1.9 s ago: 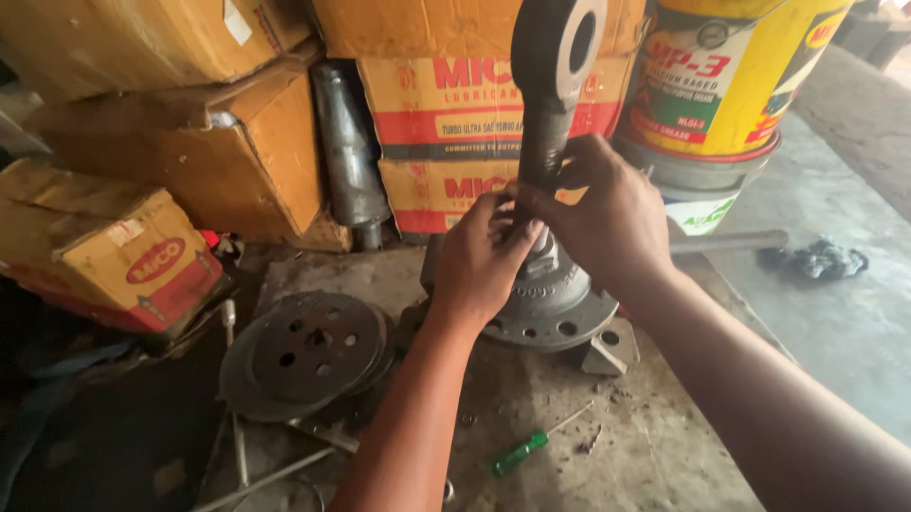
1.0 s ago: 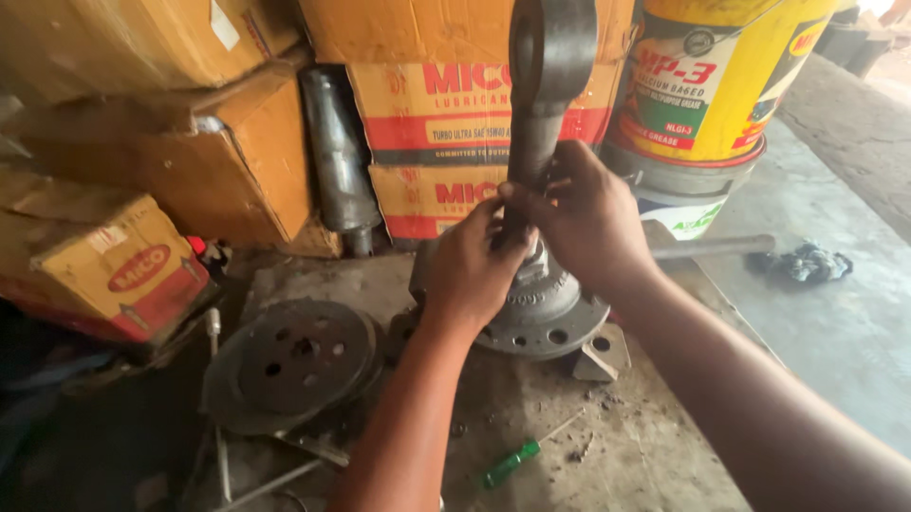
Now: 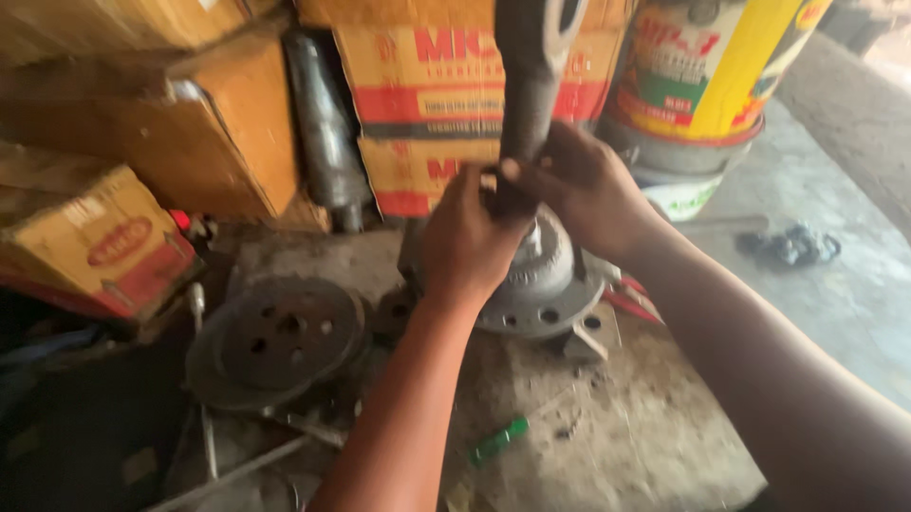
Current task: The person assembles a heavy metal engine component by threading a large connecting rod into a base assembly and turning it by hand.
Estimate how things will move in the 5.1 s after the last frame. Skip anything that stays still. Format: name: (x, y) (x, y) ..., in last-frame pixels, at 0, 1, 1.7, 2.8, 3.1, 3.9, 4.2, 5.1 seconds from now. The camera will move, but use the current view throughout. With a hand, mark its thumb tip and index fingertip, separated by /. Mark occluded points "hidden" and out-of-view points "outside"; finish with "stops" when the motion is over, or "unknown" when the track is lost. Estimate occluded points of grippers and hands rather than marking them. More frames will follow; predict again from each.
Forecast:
left hand: (536, 196)/(499, 171) (530, 209)/(509, 185) (526, 208)/(506, 178) (527, 215)/(507, 178) (527, 217)/(510, 191) (527, 211)/(507, 179) (530, 211)/(509, 194) (529, 211)/(507, 180)
right hand: (515, 166)/(527, 146) (499, 173)/(520, 135) (502, 173)/(519, 144) (512, 162)/(516, 156) (501, 179)/(524, 139) (508, 178)/(530, 140) (498, 178)/(527, 137) (512, 180)/(514, 158)

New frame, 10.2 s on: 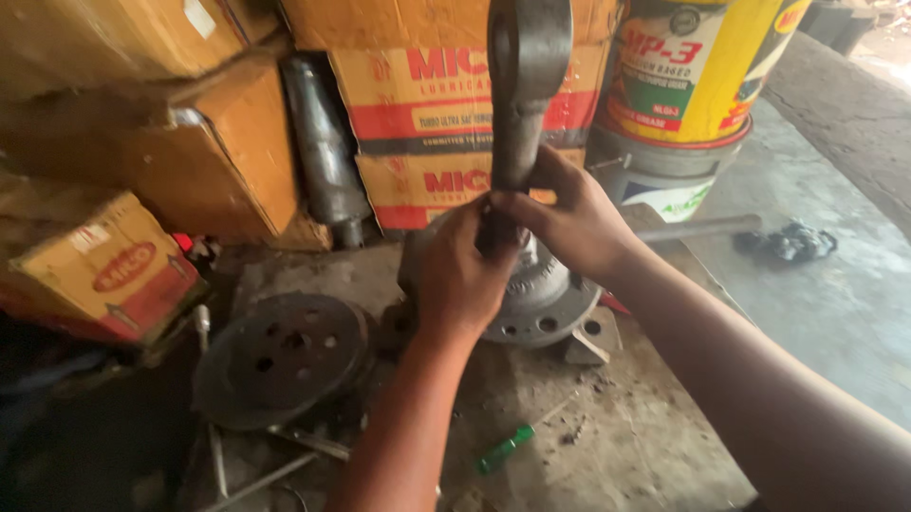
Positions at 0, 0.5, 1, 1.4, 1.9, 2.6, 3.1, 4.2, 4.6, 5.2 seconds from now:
left hand: (517, 218)/(502, 200) (514, 220)/(496, 211) (518, 225)/(499, 208) (517, 223)/(499, 195) (520, 224)/(502, 188) (521, 225)/(501, 194) (518, 223)/(500, 191) (521, 215)/(503, 200) (525, 210)/(501, 182) (520, 200)/(510, 169)
right hand: (502, 197)/(514, 165) (479, 196)/(524, 158) (484, 200)/(526, 167) (496, 200)/(502, 175) (501, 199)/(496, 167) (499, 199)/(507, 175) (493, 196)/(511, 166) (495, 187)/(533, 160) (513, 193)/(509, 190) (518, 165)/(517, 121)

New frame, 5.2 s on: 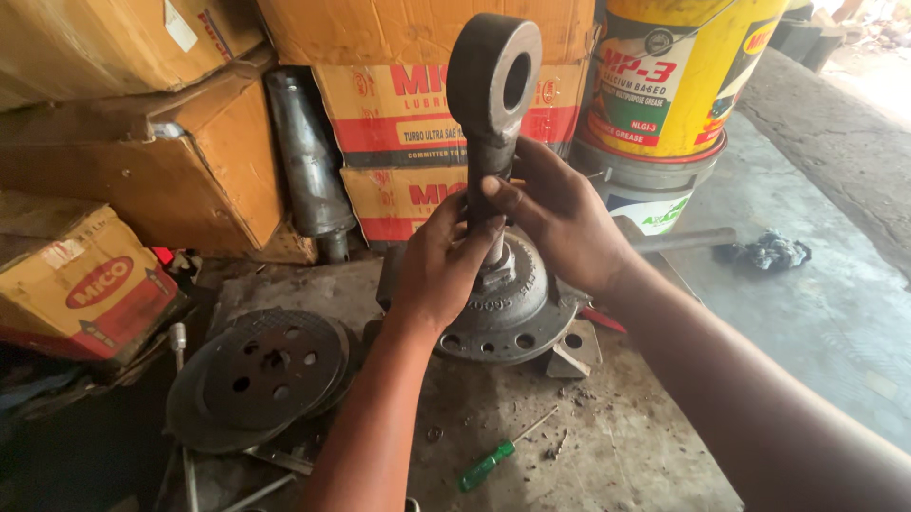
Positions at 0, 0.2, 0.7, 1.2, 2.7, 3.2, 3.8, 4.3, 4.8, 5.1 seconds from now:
threaded steel rod with ring eye: (490, 154) (490, 149) (494, 149) (495, 161) (475, 207) (479, 192) (519, 211) stops
round flanged metal base housing: (487, 292) (487, 292) (487, 292) (487, 292) (499, 287) (493, 280) (508, 302) stops
left hand: (501, 215)/(492, 185) (513, 223)/(488, 197) (514, 233)/(482, 187) (473, 248)/(436, 230) (501, 255)/(472, 227) (406, 242)/(424, 241) (408, 279)/(421, 300) (538, 280)/(486, 230) (534, 280)/(486, 243) (533, 282)/(484, 241)
right hand: (497, 182)/(498, 138) (501, 192)/(485, 161) (490, 196)/(490, 159) (559, 147)/(525, 139) (521, 212)/(530, 210) (529, 215)/(544, 215) (536, 218)/(555, 226) (582, 217)/(576, 229) (573, 418)/(567, 411) (485, 480)/(463, 466)

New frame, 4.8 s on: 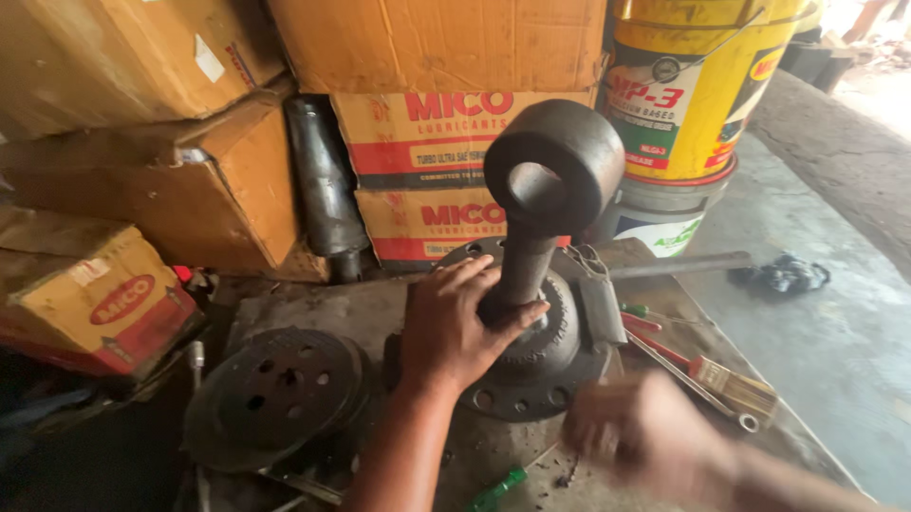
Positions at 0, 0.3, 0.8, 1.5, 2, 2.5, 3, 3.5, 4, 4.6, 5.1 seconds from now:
threaded steel rod with ring eye: (531, 239) (532, 241) (532, 242) (529, 249) (526, 237) (529, 172) (520, 155) (526, 169) (525, 189) stops
round flanged metal base housing: (518, 333) (518, 334) (518, 333) (515, 340) (513, 332) (516, 307) (504, 296) (515, 303) (513, 313) (511, 317) (504, 319)
green-handled screwdriver: (517, 475) (517, 475) (517, 475) (517, 475) (517, 475) (517, 475) (517, 475) (517, 475) (566, 418) (540, 360) (508, 289)
left hand: (544, 310)/(496, 270) (542, 312)/(494, 268) (541, 313)/(492, 269) (547, 313)/(498, 254) (552, 288)/(506, 258) (535, 275)/(505, 232) (543, 260)/(506, 254) (539, 262)/(510, 261) (541, 272)/(515, 266) (445, 249)/(459, 249) (479, 292)/(479, 258)
right hand: (582, 450)/(575, 443) (491, 510)/(469, 495) (527, 465)/(502, 461) (642, 297)/(626, 283) (534, 252)/(530, 218) (516, 175)/(514, 175) (540, 218)/(540, 205) (658, 442)/(624, 425) (546, 383)/(537, 370) (573, 360)/(565, 349) (486, 294)/(496, 281)

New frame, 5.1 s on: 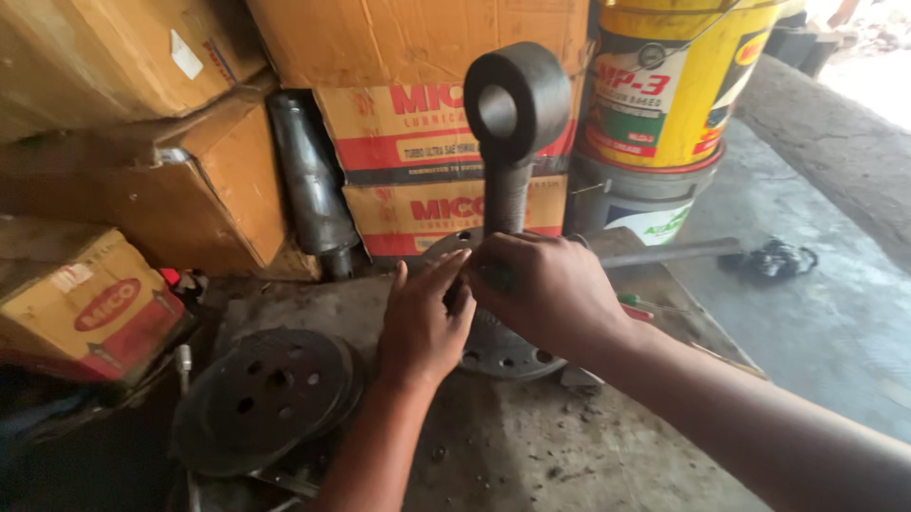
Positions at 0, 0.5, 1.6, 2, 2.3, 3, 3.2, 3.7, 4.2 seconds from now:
green-handled screwdriver: (494, 277) (510, 311) (468, 274) (446, 271) (434, 275) (440, 276) (436, 277) (419, 291) (299, 330)
left hand: (470, 284)/(467, 249) (467, 290)/(472, 251) (449, 288)/(448, 264) (441, 300)/(445, 267) stops
right hand: (474, 285)/(485, 272) (458, 301)/(466, 266) (474, 255)/(495, 240) (482, 265)/(494, 249) (480, 261)/(488, 244) (499, 250)/(493, 257) (496, 258)/(493, 265) (484, 273)/(480, 273) (455, 308)/(455, 291)

